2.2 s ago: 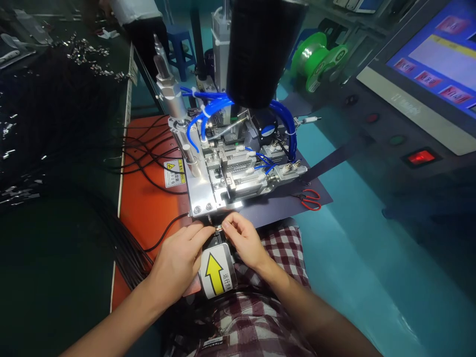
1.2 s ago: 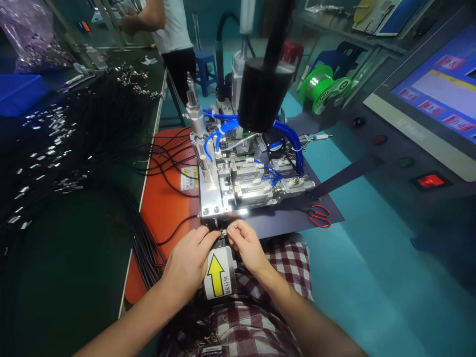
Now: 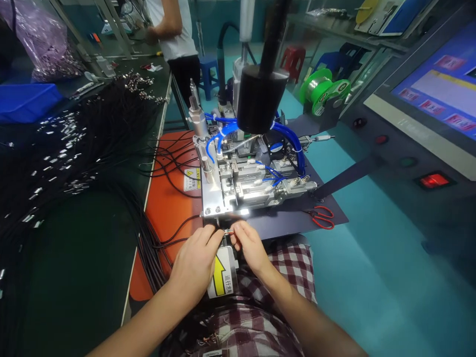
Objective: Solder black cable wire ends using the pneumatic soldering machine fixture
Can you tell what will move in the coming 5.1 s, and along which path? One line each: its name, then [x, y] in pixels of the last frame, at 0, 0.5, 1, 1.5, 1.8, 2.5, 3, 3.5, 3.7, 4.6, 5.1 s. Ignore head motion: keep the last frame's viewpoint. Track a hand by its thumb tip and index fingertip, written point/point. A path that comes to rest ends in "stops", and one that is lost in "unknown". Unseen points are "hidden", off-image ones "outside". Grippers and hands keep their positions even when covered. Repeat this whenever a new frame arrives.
black cable with stripped wire ends: [225, 232] [202, 238] [187, 219] stops
black cable with stripped wire ends: hidden hidden hidden [173, 283] [178, 276] [224, 261] [231, 249] [231, 252] [235, 257] [234, 262] [231, 249]
left hand: [211, 245]/[224, 235] [186, 265]/[195, 239] [183, 267]/[189, 241] [173, 256]/[191, 248] [163, 264]/[169, 275] [224, 269]/[234, 258] [232, 248]/[240, 233] [235, 254]/[238, 242] [237, 258]/[235, 261] [238, 264]/[230, 272] [234, 250]/[227, 257]
right hand: [234, 223]/[233, 236] [229, 228]/[231, 235] [248, 222]/[242, 232] [260, 229]/[257, 240] [252, 240]/[249, 246] [231, 262]/[228, 256] [246, 242]/[243, 245] [239, 247]/[239, 250] [250, 241]/[243, 244] [230, 250]/[237, 257] [240, 249]/[235, 249]

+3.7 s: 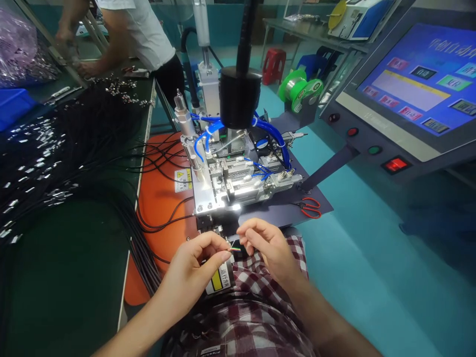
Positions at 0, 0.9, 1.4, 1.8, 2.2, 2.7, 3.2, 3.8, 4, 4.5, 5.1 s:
black cable with stripped wire ends: [229, 250] [228, 255] [225, 243] [224, 241] [224, 244] [223, 243] [223, 243] [222, 244] [222, 242] [219, 242] [222, 252]
left hand: [231, 250]/[230, 254] [232, 256]/[226, 265] [228, 243]/[222, 252] [226, 242]/[219, 248] [226, 246]/[220, 251] [226, 246]/[220, 251] [224, 246]/[220, 251] [224, 247]/[221, 252] [223, 245]/[220, 245] [219, 238]/[218, 248] [224, 251]/[222, 258]
right hand: [242, 233]/[236, 237] [224, 244]/[231, 250] [234, 242]/[229, 243] [239, 250]/[230, 242] [228, 240]/[231, 252] [229, 241]/[229, 251] [226, 246]/[228, 254] [228, 240]/[228, 247] [224, 241]/[224, 248] [218, 248]/[221, 251] [226, 246]/[229, 251]

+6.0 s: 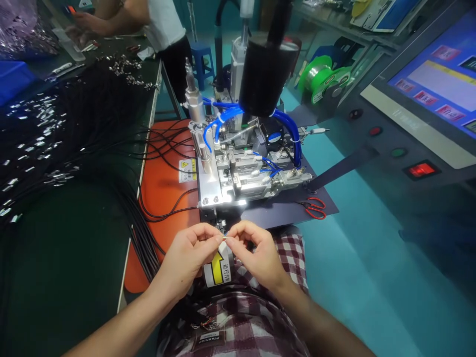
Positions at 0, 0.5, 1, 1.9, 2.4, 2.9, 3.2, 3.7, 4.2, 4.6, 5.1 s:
black cable with stripped wire ends: [224, 239] [222, 236] [223, 237] [228, 243] [229, 250] [224, 240] [223, 239] [224, 238] [222, 237] [229, 243] [219, 228]
left hand: [225, 236]/[223, 244] [223, 235]/[221, 243] [224, 238]/[220, 245] [230, 243]/[225, 248] [232, 252]/[227, 258] [224, 238]/[221, 246] [223, 236]/[221, 243] [224, 235]/[223, 243] [225, 235]/[222, 244] [228, 248]/[231, 249] [214, 233]/[220, 233]
right hand: [228, 239]/[229, 241] [222, 242]/[225, 246] [227, 234]/[228, 237] [231, 238]/[236, 246] [235, 241]/[237, 251] [227, 241]/[229, 243] [226, 238]/[229, 243] [226, 238]/[227, 245] [229, 239]/[226, 243] [230, 241]/[232, 251] [230, 226]/[234, 234]

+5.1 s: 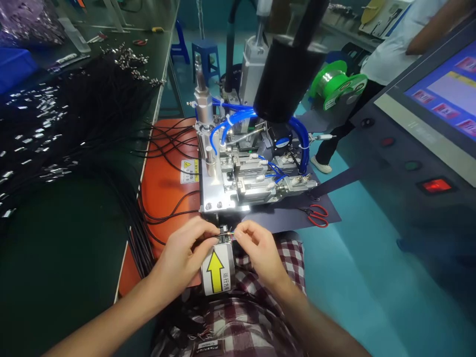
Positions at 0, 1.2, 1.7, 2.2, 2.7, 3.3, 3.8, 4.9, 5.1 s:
left hand: [216, 240]/[222, 240] [206, 236]/[224, 228] [209, 237]/[223, 228] [209, 236]/[222, 228] [209, 237]/[223, 228] [210, 235]/[223, 229] [209, 234]/[221, 232] [209, 234]/[220, 229] [210, 235]/[220, 228]
right hand: [234, 232]/[237, 241] [230, 224]/[233, 232] [234, 225]/[233, 233] [231, 225]/[233, 233] [234, 225]/[234, 234] [231, 224]/[230, 229] [235, 223]/[233, 231] [230, 222]/[231, 230] [234, 219]/[235, 228]

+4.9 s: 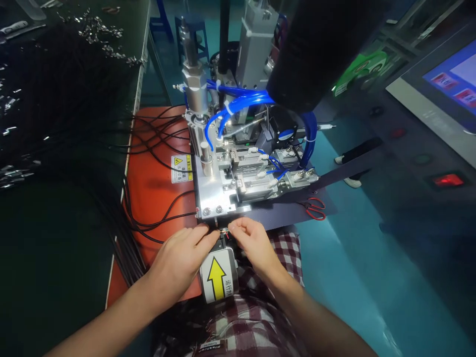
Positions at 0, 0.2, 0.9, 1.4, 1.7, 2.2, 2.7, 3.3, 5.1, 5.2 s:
black cable with stripped wire ends: [222, 232] [223, 231] [226, 228] [225, 229] [225, 229] [225, 230] [223, 233] [205, 245] [178, 218] [178, 218]
black cable with stripped wire ends: hidden hidden hidden hidden hidden hidden hidden hidden [197, 285] [214, 281]
left hand: [207, 242]/[218, 234] [208, 242]/[218, 233] [207, 242]/[218, 232] [207, 241]/[220, 232] [203, 245]/[219, 232] [204, 247]/[222, 233] [205, 244]/[218, 233] [182, 269]/[194, 240] unknown
right hand: [229, 225]/[230, 233] [233, 222]/[234, 231] [234, 229]/[233, 236] [230, 224]/[231, 231] [228, 222]/[231, 231] [229, 222]/[232, 233] [227, 222]/[231, 233] [233, 221]/[231, 233] [237, 281]/[234, 292] [238, 281]/[239, 291]

